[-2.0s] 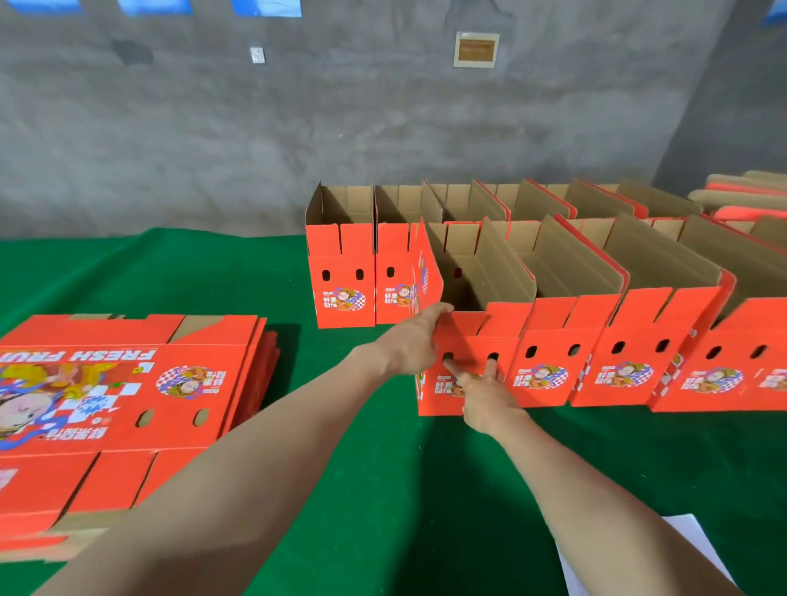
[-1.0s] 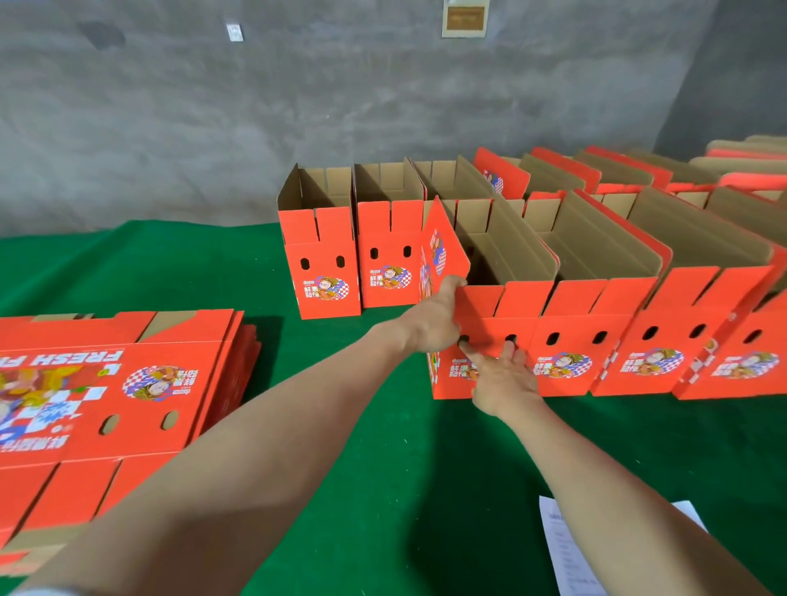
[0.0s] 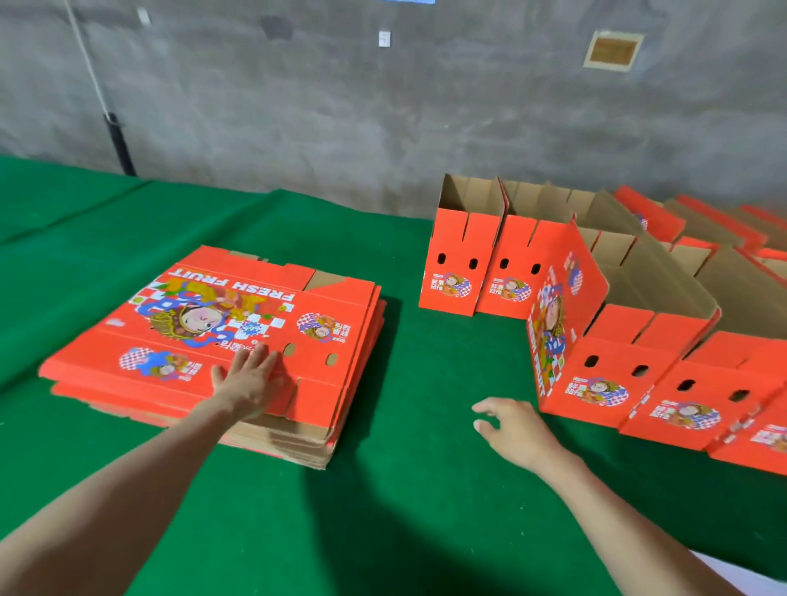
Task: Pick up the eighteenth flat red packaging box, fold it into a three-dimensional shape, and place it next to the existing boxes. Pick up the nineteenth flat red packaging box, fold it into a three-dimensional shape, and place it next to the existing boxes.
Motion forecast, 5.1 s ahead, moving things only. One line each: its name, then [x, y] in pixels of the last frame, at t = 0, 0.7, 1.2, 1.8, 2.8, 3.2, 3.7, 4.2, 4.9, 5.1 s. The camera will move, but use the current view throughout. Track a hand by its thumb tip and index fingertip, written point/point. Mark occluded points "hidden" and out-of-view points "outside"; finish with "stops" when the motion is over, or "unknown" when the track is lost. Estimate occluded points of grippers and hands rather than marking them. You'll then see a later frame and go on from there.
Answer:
red fruit packaging box: [221, 329] [270, 460] [380, 444] [477, 478] [534, 496] [573, 499] [566, 487] [546, 482] [544, 469] [532, 462]
left hand: [281, 371]/[275, 344] [298, 439]/[278, 407] [250, 340]/[254, 336] [325, 343]/[321, 319] [337, 317]/[363, 330] [355, 376]/[365, 371] [360, 365]/[381, 315] [406, 371]/[392, 307] [446, 389]/[468, 362] [428, 329]/[444, 290]
right hand: [475, 421]/[471, 406] [425, 431]/[421, 444] [568, 415]/[553, 424] [572, 376]/[607, 378] [665, 377]/[674, 415] [772, 405]/[714, 434] [749, 396]/[720, 463] [659, 404]/[690, 337] [632, 402]/[581, 319] [630, 402]/[580, 317]

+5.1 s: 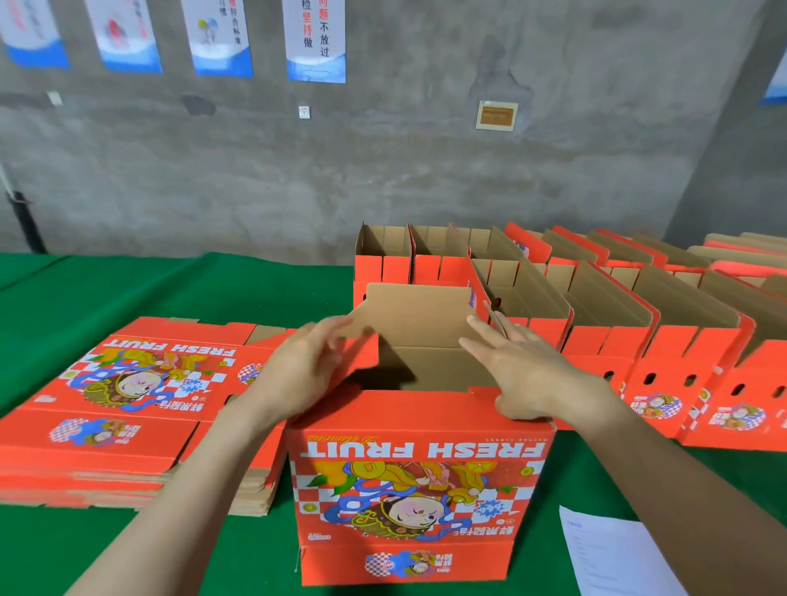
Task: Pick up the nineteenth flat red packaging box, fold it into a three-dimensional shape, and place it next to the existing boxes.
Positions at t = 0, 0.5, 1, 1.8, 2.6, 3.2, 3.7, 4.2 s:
red fruit packaging box: [416, 442] [422, 444] [419, 457] [424, 461] [357, 476] [401, 402] [401, 411] [419, 353]
left hand: [337, 355]/[348, 321] [341, 368]/[356, 314] [372, 379]/[354, 355] [376, 390]/[360, 340] [245, 355]/[256, 387] [294, 379]/[300, 366] [362, 372]/[346, 342] [400, 353]/[403, 321]
right hand: [500, 389]/[457, 328] [499, 364]/[484, 365] [470, 368]/[486, 341] [467, 381]/[489, 351] [497, 381]/[467, 407] [420, 434]/[439, 383] [425, 537]/[389, 474] [440, 452]/[404, 410]

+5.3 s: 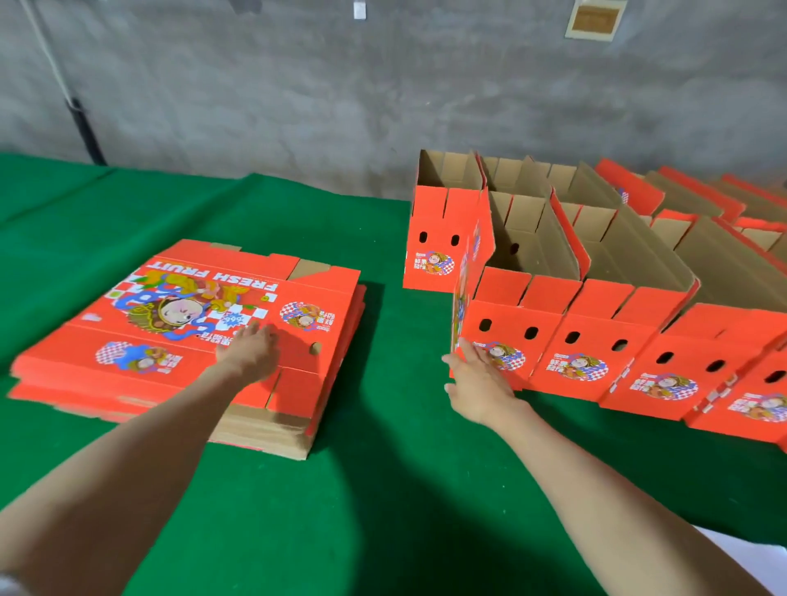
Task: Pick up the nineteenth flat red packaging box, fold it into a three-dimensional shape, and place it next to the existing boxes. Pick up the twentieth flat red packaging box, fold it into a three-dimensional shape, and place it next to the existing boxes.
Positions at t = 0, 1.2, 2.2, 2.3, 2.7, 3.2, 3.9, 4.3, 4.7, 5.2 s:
red fruit packaging box: [514, 295] [566, 239] stops
red fruit packaging box: [203, 322] [297, 431] [431, 595] [432, 595] outside hidden [543, 572] [551, 568] [574, 589] [557, 535]
left hand: [272, 348]/[270, 330] [187, 317]/[184, 320] [262, 328]/[274, 293] [267, 327]/[276, 297] [199, 256]/[306, 293] [283, 332]/[277, 349] [363, 365]/[325, 300] [356, 386]/[360, 275] [359, 383]/[376, 273] [357, 369]/[382, 269]
right hand: [449, 383]/[446, 351] [507, 386]/[498, 364] [549, 347]/[544, 354] [554, 347]/[538, 340] [582, 355]/[583, 353] [683, 410]/[671, 433] [634, 412]/[669, 352] [601, 436]/[592, 365] [698, 348]/[666, 333] [629, 357]/[574, 305]

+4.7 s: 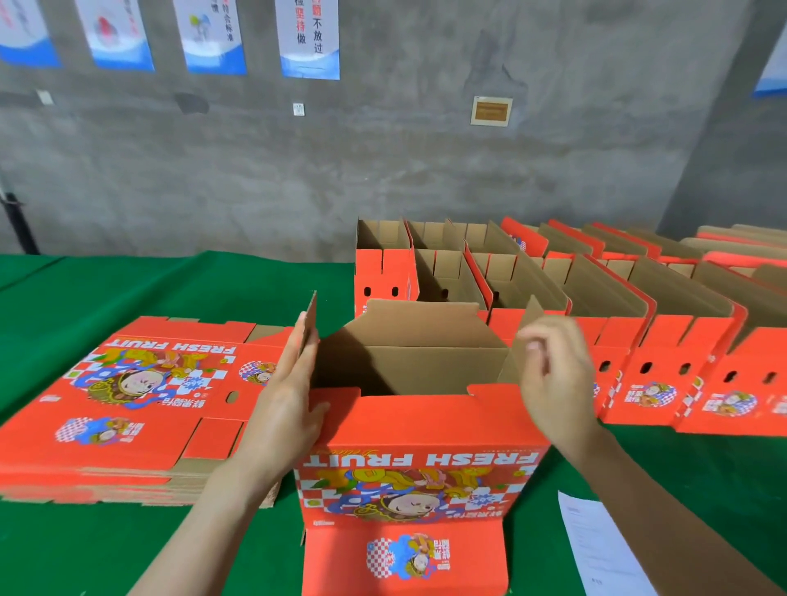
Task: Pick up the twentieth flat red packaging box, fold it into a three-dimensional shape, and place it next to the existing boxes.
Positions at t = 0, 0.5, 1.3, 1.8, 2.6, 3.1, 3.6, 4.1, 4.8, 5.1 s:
red fruit packaging box: [416, 440] [420, 433] [422, 430] [426, 445] [433, 447] [428, 432] [431, 425] [417, 486] [399, 445] [415, 440]
left hand: [314, 405]/[319, 315] [312, 395]/[324, 312] [332, 372]/[338, 324] [367, 364]/[358, 343] [396, 413]/[350, 363] [386, 394]/[338, 350] [363, 352]/[315, 325] [306, 392]/[302, 430] [310, 455]/[306, 394] [368, 391]/[366, 363]
right hand: [539, 339]/[520, 333] [512, 357]/[464, 323] [473, 366]/[473, 327] [469, 375]/[460, 352] [472, 399]/[481, 367] [457, 386]/[483, 354] [499, 357]/[499, 359] [582, 363]/[525, 369] [480, 477]/[488, 378] [424, 500]/[454, 440]

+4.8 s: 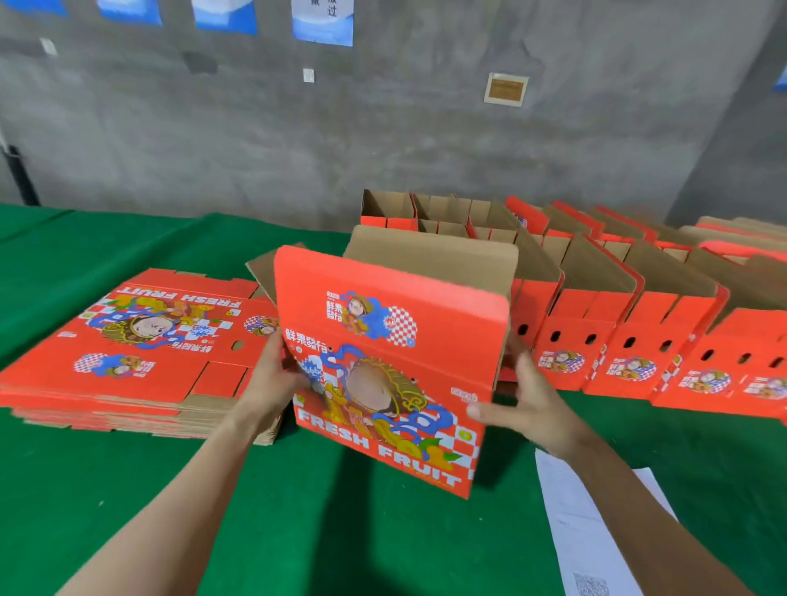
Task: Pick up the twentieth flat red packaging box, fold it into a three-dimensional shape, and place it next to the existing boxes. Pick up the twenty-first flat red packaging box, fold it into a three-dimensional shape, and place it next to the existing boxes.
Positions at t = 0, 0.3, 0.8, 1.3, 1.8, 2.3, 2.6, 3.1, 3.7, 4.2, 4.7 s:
red fruit packaging box: [393, 356] [408, 368] [395, 357] [369, 352] [365, 308] [371, 284] [366, 281] [348, 277] [371, 238] stops
red fruit packaging box: [157, 334] [157, 334] [157, 334] [157, 334] [157, 334] [157, 334] [157, 334] [168, 339] [213, 445] [210, 423] [326, 385]
left hand: [310, 393]/[309, 339] [367, 339]/[366, 314] [389, 385]/[355, 329] [347, 395]/[339, 334] [342, 331]/[340, 298] [345, 302]/[348, 286] [348, 300]/[346, 285] [233, 361]/[220, 339] [199, 429]/[174, 390] [116, 345]/[65, 333] [185, 328]/[191, 303]
right hand: [463, 410]/[477, 327] [412, 436]/[443, 385] [415, 397]/[472, 350] [396, 384]/[396, 347] [397, 331]/[387, 294] [394, 300]/[391, 260] [379, 300]/[366, 265] [328, 330]/[317, 316] [321, 393]/[331, 402] [352, 372]/[344, 375] [474, 361]/[468, 364]

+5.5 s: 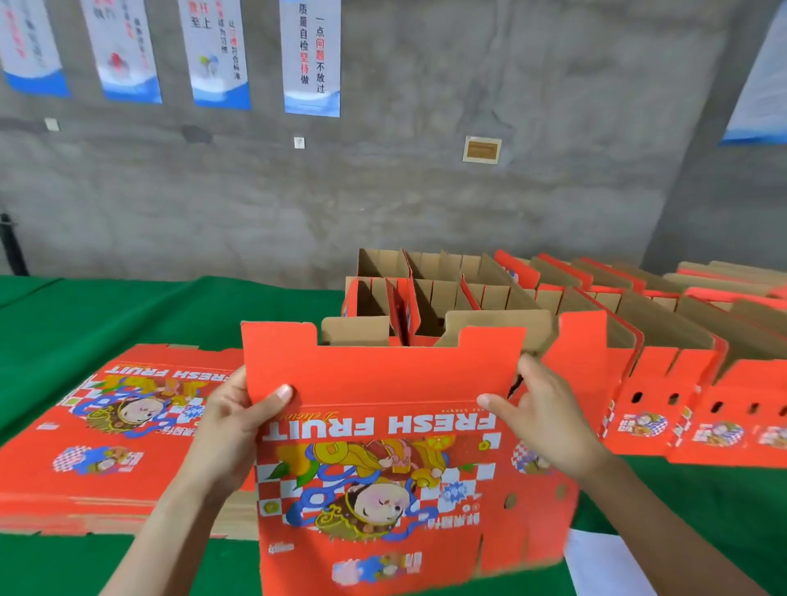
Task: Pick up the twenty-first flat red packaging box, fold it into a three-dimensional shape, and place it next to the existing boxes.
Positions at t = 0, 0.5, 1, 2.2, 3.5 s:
red fruit packaging box: [412, 455] [415, 459] [432, 469] [483, 492] [482, 498]
left hand: [289, 393]/[294, 369] [270, 344]/[321, 376] [310, 401]/[312, 404] [381, 444]/[422, 389] [403, 413]/[410, 362]
right hand: [480, 393]/[496, 380] [509, 387]/[507, 367] [543, 411]/[539, 397] [558, 444]/[558, 385] [548, 452]/[551, 449]

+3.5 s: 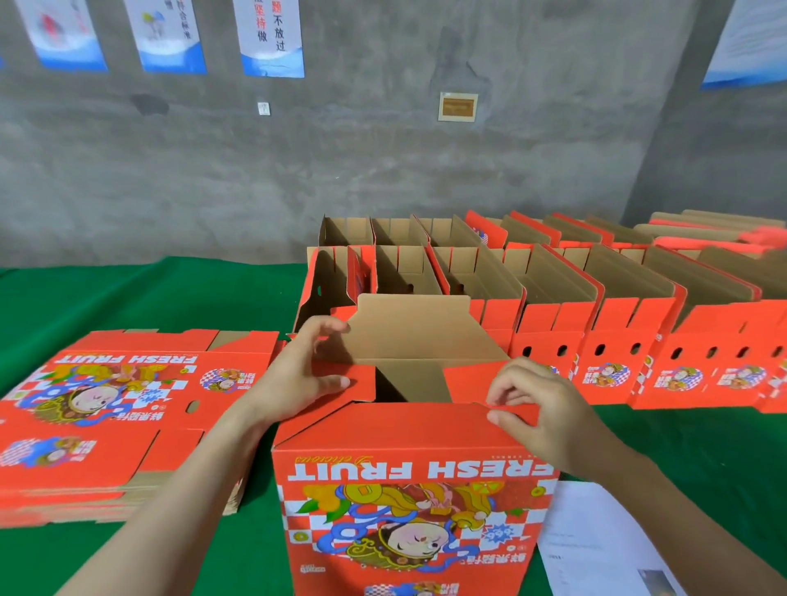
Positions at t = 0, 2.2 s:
red fruit packaging box: [416, 461] [437, 504]
left hand: [348, 381]/[352, 329] [301, 387]/[312, 410]
right hand: [491, 410]/[492, 406] [560, 410]/[556, 433]

